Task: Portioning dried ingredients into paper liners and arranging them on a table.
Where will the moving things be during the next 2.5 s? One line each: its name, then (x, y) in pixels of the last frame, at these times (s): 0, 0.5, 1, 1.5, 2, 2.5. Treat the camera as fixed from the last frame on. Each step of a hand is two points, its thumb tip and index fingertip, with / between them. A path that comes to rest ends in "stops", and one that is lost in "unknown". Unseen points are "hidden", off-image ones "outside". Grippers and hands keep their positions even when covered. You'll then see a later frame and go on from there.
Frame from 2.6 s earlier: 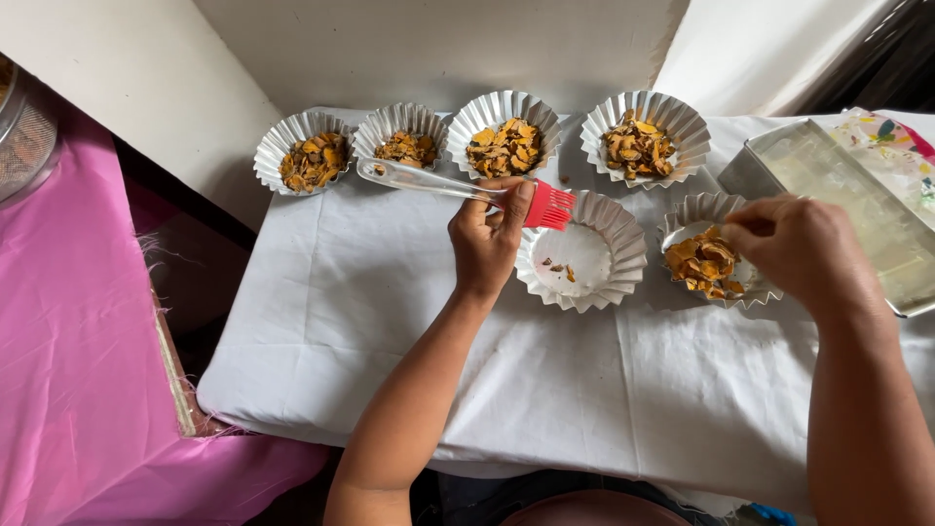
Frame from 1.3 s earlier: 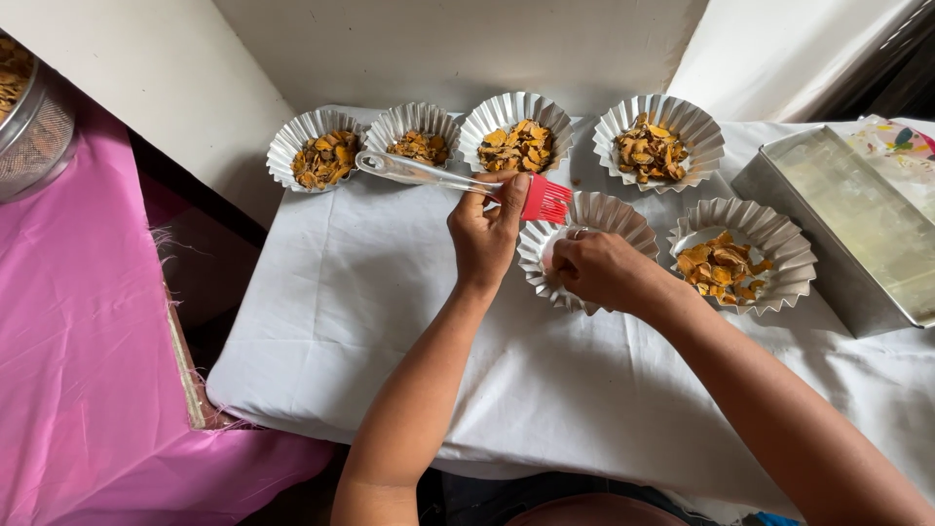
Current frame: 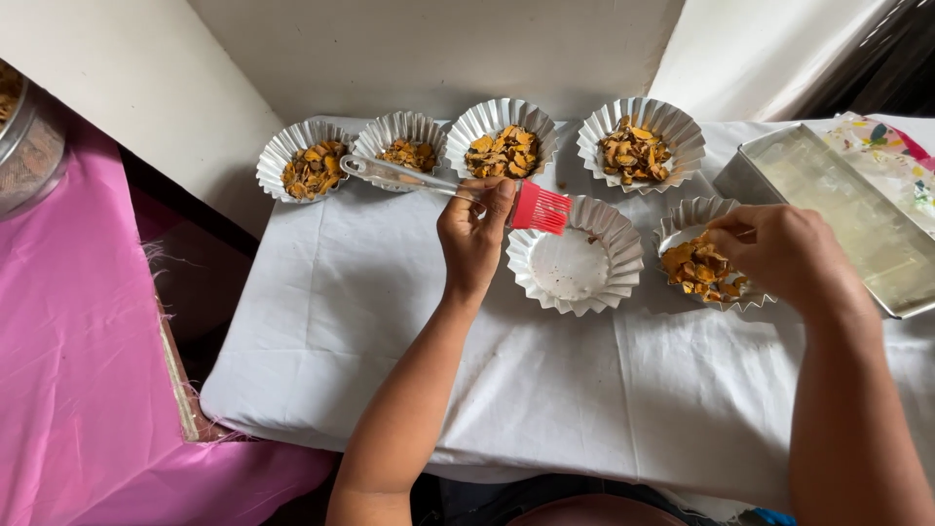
red silicone brush with clear handle: (459, 190) (456, 185) (464, 190) (466, 191) (402, 188) (281, 149)
left hand: (508, 188)/(505, 186) (506, 181)/(503, 180) (517, 187)/(514, 186) (521, 188)/(519, 186) (471, 175)/(485, 164) (317, 135)/(327, 127)
right hand: (718, 236)/(716, 233) (603, 246)/(606, 241) (570, 231)/(572, 227) (581, 226)/(586, 224) (700, 258)/(707, 238) (693, 252)/(703, 229)

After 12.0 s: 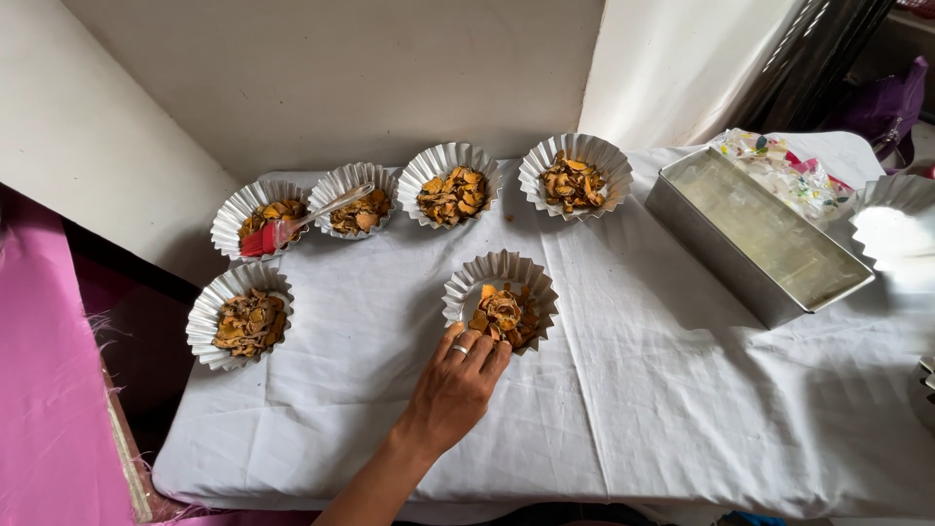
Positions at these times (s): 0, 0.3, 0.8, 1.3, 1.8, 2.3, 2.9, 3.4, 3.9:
fluted metal tin of dried orange slices: (501, 301) (509, 290) (539, 284) stops
small clear plastic bag: hidden (582, 309) (569, 256) (582, 261) (594, 258) (604, 262) (597, 262) (596, 265) (589, 262)
left hand: (485, 356)/(505, 343) (498, 343)/(508, 323) (539, 273)/(529, 233) (517, 275)/(513, 239) (527, 307)/(537, 277) (559, 297)/(549, 270) (532, 269)/(522, 246) (520, 251)/(503, 237) (529, 249)/(509, 235)
right hand: (842, 323)/(816, 306) (610, 307)/(603, 268) (556, 311)/(603, 196) (566, 298)/(590, 208) (579, 290)/(595, 206) (587, 296)/(596, 215) (582, 300)/(588, 216) (585, 300)/(588, 216) (574, 300)/(584, 214)

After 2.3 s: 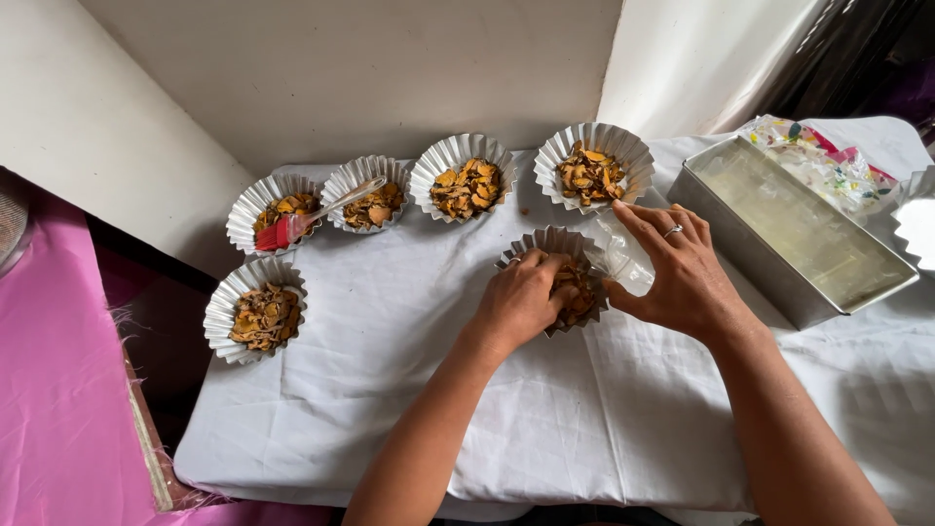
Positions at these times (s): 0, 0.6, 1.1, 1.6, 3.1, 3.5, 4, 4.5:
small clear plastic bag: (621, 256) (614, 256) (613, 259) (606, 255) (592, 267) (586, 267) (601, 262) (656, 221)
left hand: (574, 291)/(564, 263) (546, 262)/(536, 239) (534, 245)/(517, 230) (543, 243)/(523, 228) (556, 251)/(544, 228) (553, 248)/(559, 230) (582, 284)/(574, 229) (565, 263)/(572, 247)
right hand: (603, 291)/(614, 207) (598, 295)/(605, 208) (601, 295)/(605, 208) (589, 295)/(600, 206) (566, 310)/(583, 219) (569, 304)/(594, 211) (577, 297)/(616, 207) (606, 244)/(691, 174)

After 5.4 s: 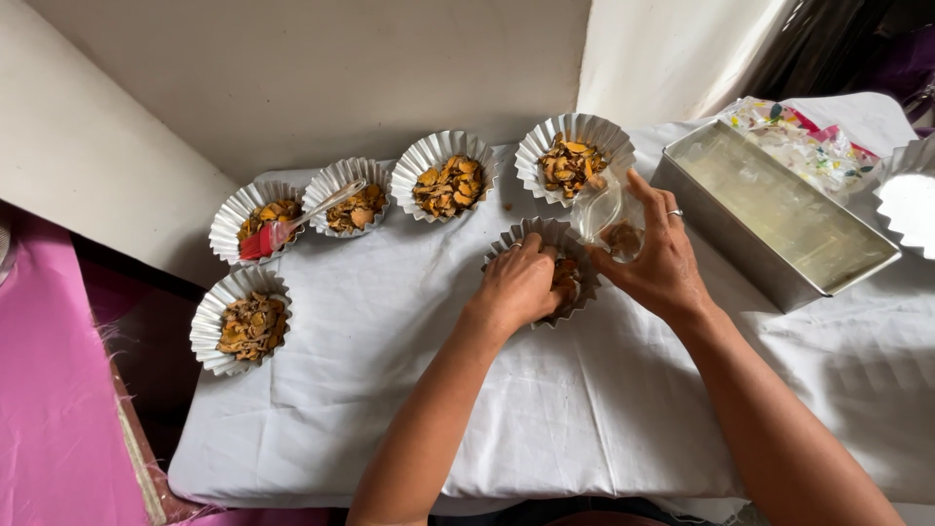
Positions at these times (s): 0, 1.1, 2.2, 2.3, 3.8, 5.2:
small clear plastic bag: (611, 219) (591, 235) (590, 238) (588, 241) (629, 214) (600, 247)
left hand: (563, 291)/(548, 261) (554, 218)/(541, 208) (547, 224)/(544, 198) (551, 226)/(546, 210) (540, 302)/(530, 277) (560, 230)/(557, 216)
right hand: (592, 252)/(634, 170) (588, 274)/(603, 189) (582, 277)/(602, 185) (576, 282)/(598, 184) (608, 248)/(655, 175) (600, 286)/(597, 195)

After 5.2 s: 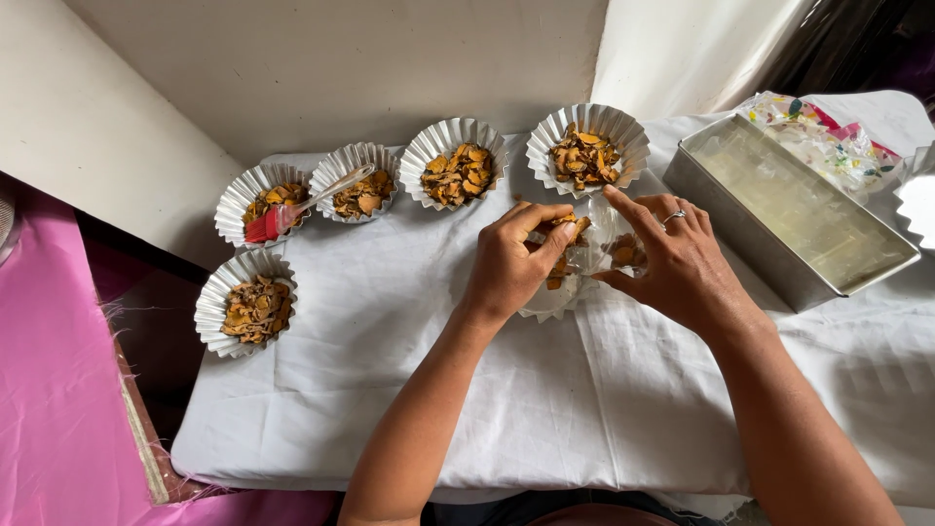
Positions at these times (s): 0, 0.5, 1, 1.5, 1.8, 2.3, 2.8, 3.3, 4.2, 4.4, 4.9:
small clear plastic bag: (609, 241) (608, 241) (609, 241) (607, 241) (607, 243) (610, 239) (608, 234) (629, 216) (628, 218) (624, 220) (615, 228)
left hand: (570, 222)/(568, 207) (576, 219)/(574, 201) (572, 229)/(588, 209) (580, 233)/(589, 206) (576, 248)/(601, 208) (592, 263)/(592, 231) (606, 273)/(601, 240) (560, 266)/(571, 258) (558, 288)/(554, 271) (549, 285)/(552, 280) (550, 272)/(555, 266)
right hand: (608, 281)/(609, 188) (603, 281)/(608, 187) (598, 283)/(607, 186) (597, 282)/(607, 186) (594, 283)/(605, 186) (594, 273)/(617, 179) (594, 279)/(616, 188) (600, 254)/(647, 163) (595, 261)/(638, 166) (595, 264)/(634, 168) (591, 274)/(619, 179)

